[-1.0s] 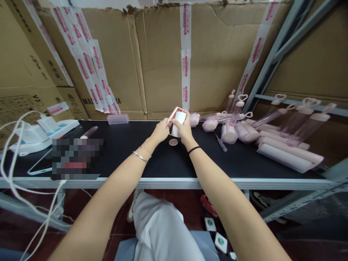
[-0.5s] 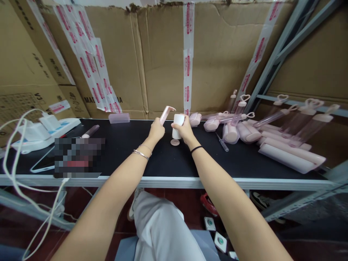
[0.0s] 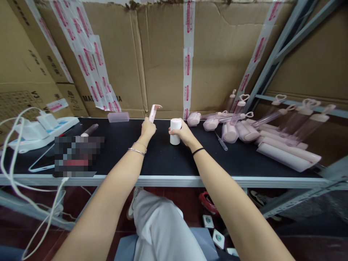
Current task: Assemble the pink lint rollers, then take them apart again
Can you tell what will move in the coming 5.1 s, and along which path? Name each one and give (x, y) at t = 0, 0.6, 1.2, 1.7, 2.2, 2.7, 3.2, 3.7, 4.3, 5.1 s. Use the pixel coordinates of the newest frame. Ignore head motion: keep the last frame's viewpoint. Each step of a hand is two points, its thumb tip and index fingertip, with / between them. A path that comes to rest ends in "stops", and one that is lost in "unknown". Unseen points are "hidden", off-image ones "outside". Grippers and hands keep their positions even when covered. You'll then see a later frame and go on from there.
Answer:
white lint roll: (175, 131) (176, 127) (182, 123) (187, 124) (189, 124) (189, 125) (192, 126) (184, 125) (183, 124) (179, 124)
pink roller frame: (153, 113) (169, 117) (177, 118) (182, 121) (184, 121) (186, 122) (188, 123) (184, 120) (181, 119) (182, 123)
translucent pink roller cover: (119, 117) (119, 117) (119, 117) (119, 117) (119, 117) (119, 117) (119, 117) (119, 117) (119, 117) (128, 117)
left hand: (151, 126)/(152, 121) (168, 121)/(167, 124) (175, 128)/(174, 120) (181, 139)/(180, 131) (182, 139)/(180, 132) (182, 137)/(180, 132) (186, 136)/(180, 119) (180, 133)/(176, 119) (178, 133)/(174, 122) (128, 120)/(126, 115)
right hand: (170, 131)/(173, 124) (172, 128)/(179, 113) (178, 124)/(184, 114) (184, 121)/(189, 116) (185, 119)/(190, 114) (187, 122)/(194, 119) (194, 121)/(201, 123) (190, 120)/(196, 120) (187, 119)/(195, 117) unknown

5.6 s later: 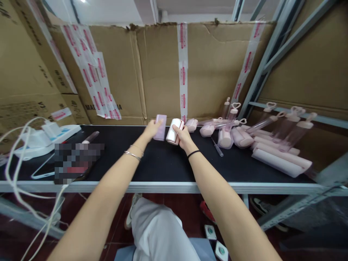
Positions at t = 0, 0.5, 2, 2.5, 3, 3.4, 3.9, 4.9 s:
pink roller frame: (179, 133) (175, 133) (158, 135) (158, 135) (163, 137) (170, 140) stops
translucent pink roller cover: (160, 128) (164, 134) (157, 143) (159, 143) (162, 144) (172, 148) stops
heart-topped roller handle: (91, 137) (91, 137) hidden (135, 114) (189, 120) (181, 119) (179, 118) (176, 118)
right hand: (173, 125)/(179, 124) (172, 126)/(171, 121) (160, 143)/(161, 135) (166, 132)/(166, 118) (177, 121)/(177, 122) (170, 125)/(177, 127) (171, 127)/(176, 126) (168, 127)/(172, 133)

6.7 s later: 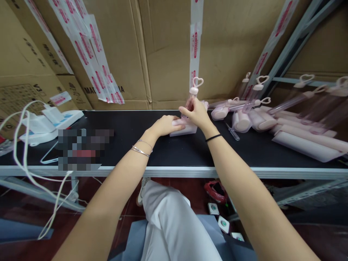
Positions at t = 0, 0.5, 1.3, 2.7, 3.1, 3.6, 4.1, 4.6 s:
right hand: (179, 108)/(186, 107) (177, 112)/(185, 110) (177, 111)/(183, 112) (185, 91)/(188, 92) (179, 94)/(180, 93) (189, 90)/(187, 89) (182, 90)/(184, 92) (177, 99)/(179, 101)

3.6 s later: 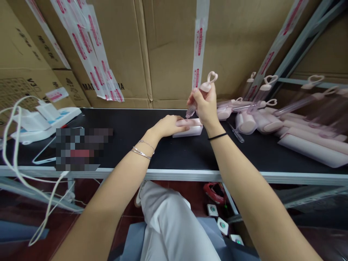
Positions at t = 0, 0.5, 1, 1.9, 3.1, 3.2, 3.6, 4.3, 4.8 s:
pink roller frame: (188, 123) (186, 123) (184, 124) (203, 108) (203, 108) (198, 107) (179, 106) (173, 104) (173, 104)
translucent pink roller cover: (188, 131) (186, 132) (187, 133) (203, 115) (210, 113) (204, 112) (180, 111) (172, 110) (171, 109)
heart-topped roller handle: (201, 94) (194, 96) (190, 100) (214, 89) (209, 89) (203, 88) (181, 87) (173, 87) (173, 87)
small pink lint roller: hidden hidden hidden hidden (209, 106) (207, 104) (190, 104) (185, 105) (185, 106)
small pink lint roller: (224, 112) (224, 112) (224, 112) hidden (218, 105) (213, 106) (202, 110) (197, 109) (198, 110)
left hand: (189, 129)/(184, 123) (189, 129)/(185, 122) (188, 129)/(184, 123) (179, 130)/(175, 116) (209, 111)/(191, 106) (205, 109)/(190, 106) (185, 108)/(177, 105) (182, 112)/(172, 105) (183, 111)/(170, 105)
right hand: (193, 88)/(191, 87) (186, 88)/(187, 90) (180, 97)/(182, 99) (213, 112)/(218, 106) (213, 111)/(216, 103) (210, 111)/(212, 103) (201, 113)/(200, 107) (203, 111)/(203, 106) (204, 108)/(206, 107)

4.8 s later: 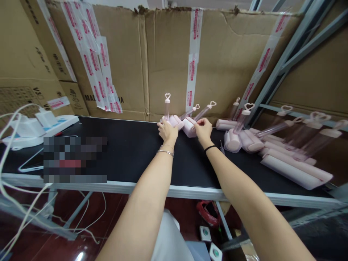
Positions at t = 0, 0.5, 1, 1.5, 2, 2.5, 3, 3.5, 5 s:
heart-topped roller handle: (167, 107) (171, 107) (168, 107) (168, 107) (168, 107) (171, 107) stops
small pink lint roller: (190, 127) (192, 126) (191, 125) (206, 128) (199, 127) (192, 127) stops
left hand: (176, 126)/(165, 120) (178, 128)/(169, 121) (184, 129)/(186, 124) (182, 126)/(184, 126) (178, 126)/(177, 122) (184, 130)/(180, 127) (180, 132)/(176, 124) (175, 131)/(176, 119) (178, 134)/(186, 123)
right hand: (196, 126)/(197, 125) (196, 128)/(196, 123) (190, 131)/(190, 128) (204, 135)/(205, 128) (197, 134)/(199, 128) (191, 133)/(191, 124) (193, 134)/(192, 121) (195, 135)/(192, 122) (210, 121)/(219, 106)

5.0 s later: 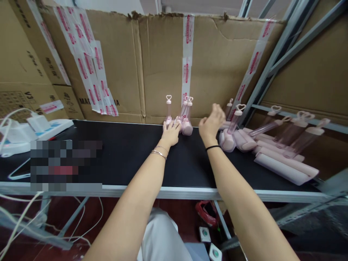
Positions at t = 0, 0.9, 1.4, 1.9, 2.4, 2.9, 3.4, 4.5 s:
small pink lint roller: (227, 140) (217, 122) (197, 127) stops
small pink lint roller: (244, 140) (244, 140) (244, 140) (243, 134) (209, 128) (212, 129) (213, 130) (209, 133)
right hand: (205, 121)/(213, 107) (216, 123)/(218, 118) (196, 131)/(199, 126) (232, 133)/(240, 128) (213, 133)/(211, 128) (225, 136)/(232, 128) (225, 134)/(230, 131) (211, 129)/(214, 127)

